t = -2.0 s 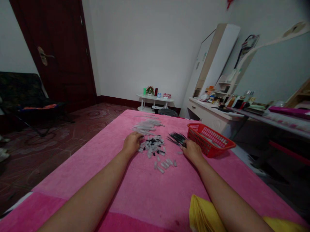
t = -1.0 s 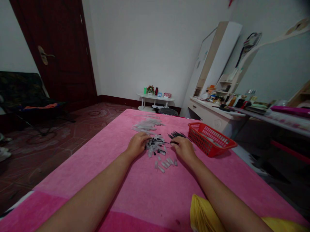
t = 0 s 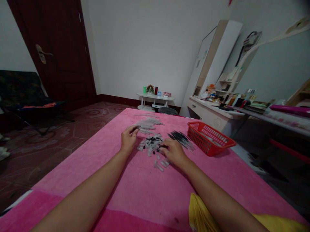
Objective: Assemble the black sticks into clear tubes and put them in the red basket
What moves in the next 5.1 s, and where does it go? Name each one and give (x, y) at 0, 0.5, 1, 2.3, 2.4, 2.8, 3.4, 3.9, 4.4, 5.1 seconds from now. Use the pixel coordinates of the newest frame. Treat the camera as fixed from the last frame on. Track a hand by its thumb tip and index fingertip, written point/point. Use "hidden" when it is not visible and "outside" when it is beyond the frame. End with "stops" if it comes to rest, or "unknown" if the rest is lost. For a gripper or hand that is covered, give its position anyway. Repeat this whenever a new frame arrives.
clear pen tube: (138, 129) (145, 133) (154, 139) (156, 142) (156, 142) (155, 140) (152, 137) stops
small pen tip piece: (158, 148) (156, 145) (161, 143) (160, 142) (160, 142) (161, 142) hidden hidden hidden hidden
small pen tip piece: hidden hidden hidden hidden hidden hidden (154, 152) (158, 135) stops
left hand: (138, 130)/(139, 127) (145, 135)/(149, 133) (152, 143)/(157, 141) (155, 146)/(160, 145) (155, 147)/(161, 145) (154, 144)/(159, 142) (151, 142)/(155, 140) (147, 139)/(152, 136) stops
right hand: (161, 148)/(159, 148) (157, 148)/(156, 147) (162, 145)/(160, 143) (161, 145)/(160, 148) (161, 143)/(161, 149) (161, 144)/(160, 144) (153, 154)/(153, 151) (158, 137)/(159, 136) (157, 137)/(157, 134) (157, 138)/(158, 137)

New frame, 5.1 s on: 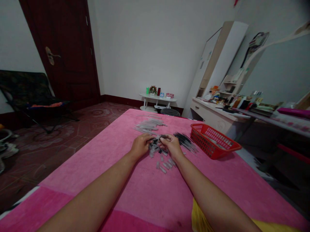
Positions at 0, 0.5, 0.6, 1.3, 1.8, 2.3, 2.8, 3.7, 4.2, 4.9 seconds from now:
right hand: (160, 139)/(161, 138) (159, 142)/(159, 139) (159, 142)/(158, 139) (160, 142)/(158, 140) (160, 141)/(158, 141) (159, 141)/(158, 142) (159, 139)/(159, 143) (159, 140)/(160, 146) (158, 141)/(160, 146) (156, 157)/(161, 157)

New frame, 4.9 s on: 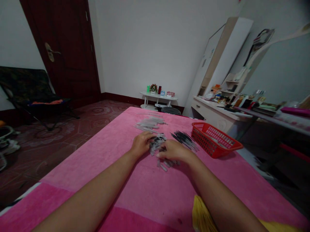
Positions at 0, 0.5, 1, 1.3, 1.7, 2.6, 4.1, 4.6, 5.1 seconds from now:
clear pen tube: (154, 135) (155, 135) (155, 135) (144, 127) (144, 130) (150, 134) (150, 133) (155, 135) (213, 127)
clear pen cap: (158, 156) (162, 141) (164, 135) (164, 135) (162, 137) (160, 136) (160, 136) (161, 138) hidden
left hand: (152, 140)/(157, 138) (152, 140)/(157, 138) (153, 139)/(157, 137) (146, 128)/(146, 126) (139, 126)/(137, 127) (144, 130)/(142, 131) (145, 129)/(142, 129) (151, 131)/(147, 129) (140, 128)/(141, 128)
right hand: (157, 155)/(162, 156) (163, 145)/(163, 146) (164, 136)/(166, 134) (164, 135)/(166, 135) (160, 138)/(163, 138) (160, 138)/(162, 137) (161, 140)/(161, 140) (163, 139)/(163, 142) (216, 131)/(218, 131)

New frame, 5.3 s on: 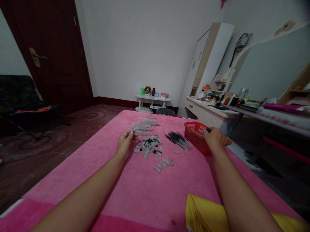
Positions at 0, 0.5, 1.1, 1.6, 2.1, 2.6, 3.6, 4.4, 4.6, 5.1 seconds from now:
bunch of clear tubes: (144, 126) (144, 126) (144, 126) (145, 126) (145, 128) (142, 131) (141, 135) stops
left hand: (134, 132)/(134, 132) (132, 131)/(132, 132) (137, 125)/(138, 124) (156, 122)/(156, 118) (155, 122)/(152, 121) (149, 125)/(146, 124) (143, 127)/(143, 126) stops
right hand: (205, 130)/(207, 130) (172, 136)/(170, 134) (171, 136)/(169, 137) (172, 133)/(170, 134) (170, 134)/(169, 135) (170, 136)/(168, 138) (151, 140)/(151, 139) (156, 113)/(156, 114) (154, 114)/(155, 115) (157, 109)/(157, 110)

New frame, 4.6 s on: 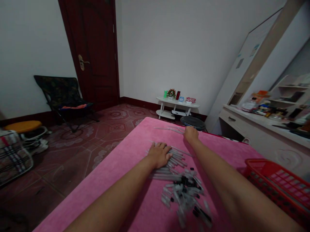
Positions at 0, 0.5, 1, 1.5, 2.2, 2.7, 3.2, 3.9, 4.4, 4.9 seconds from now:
bunch of clear tubes: (169, 162) (169, 162) (169, 162) (169, 162) (169, 162) (166, 161) (164, 158) (173, 165) stops
clear pen tube: (176, 130) (182, 129) (178, 130) (175, 131) (178, 142) (200, 160) (211, 188) (210, 191) (208, 193) (207, 197)
left hand: (173, 154)/(172, 148) (173, 155)/(172, 148) (173, 155)/(172, 148) (173, 155)/(172, 148) (173, 155)/(172, 148) (169, 144)/(169, 140) (156, 140)/(158, 138) (163, 171)/(170, 154) (165, 164)/(168, 149) unknown
right hand: (188, 132)/(187, 131) (192, 125)/(191, 125) unknown

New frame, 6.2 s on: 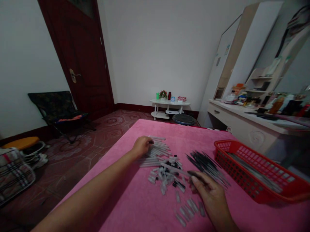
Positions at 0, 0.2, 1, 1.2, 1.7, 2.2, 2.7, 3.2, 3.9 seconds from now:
clear pen tube: (175, 169) (176, 171) (169, 167) (157, 167) (159, 167) (157, 166) (161, 171) (165, 175) (151, 161)
black refill stick: hidden hidden hidden (200, 168) (200, 168) (184, 168) (177, 175) (172, 179) hidden
left hand: (151, 144)/(154, 143) (149, 146)/(151, 143) (158, 170)/(161, 165) (153, 171)/(156, 166) (155, 174)/(160, 169) (154, 171)/(158, 167) (159, 176)/(164, 172) (164, 182)/(169, 178) (148, 164)/(151, 158)
right hand: (192, 176)/(189, 173) (193, 178)/(189, 174) (182, 168)/(179, 163) (210, 171)/(208, 166) (211, 177)/(211, 174) (195, 173)/(189, 169) (184, 178)/(178, 176) (179, 181)/(173, 179) (184, 180)/(183, 176)

